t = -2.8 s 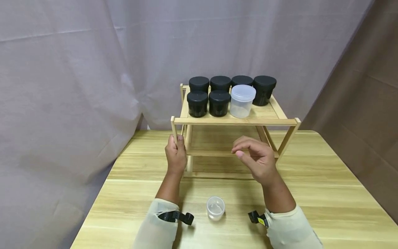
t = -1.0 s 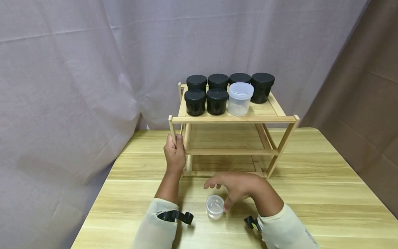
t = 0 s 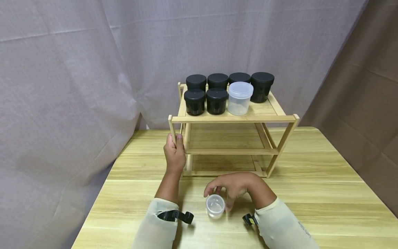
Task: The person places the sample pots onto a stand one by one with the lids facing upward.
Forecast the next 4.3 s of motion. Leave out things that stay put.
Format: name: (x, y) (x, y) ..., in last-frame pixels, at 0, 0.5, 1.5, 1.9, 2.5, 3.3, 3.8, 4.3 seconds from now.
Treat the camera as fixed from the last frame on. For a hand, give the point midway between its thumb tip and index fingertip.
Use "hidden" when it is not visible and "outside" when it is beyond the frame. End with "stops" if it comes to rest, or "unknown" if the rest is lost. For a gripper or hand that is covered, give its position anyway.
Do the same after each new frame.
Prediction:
small clear plastic pot: (215, 206) (215, 206) (215, 197) (216, 192) (224, 183) (223, 174) (226, 167) (233, 161)
right hand: (224, 204) (224, 205) (222, 197) (223, 193) (229, 184) (228, 173) (233, 166) (239, 159)

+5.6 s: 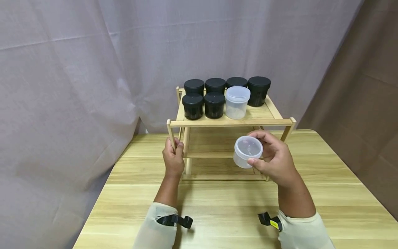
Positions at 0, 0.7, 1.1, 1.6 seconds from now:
small clear plastic pot: (248, 151) (257, 134) (261, 126) (268, 111)
right hand: (253, 148) (264, 131) (268, 123) (274, 107)

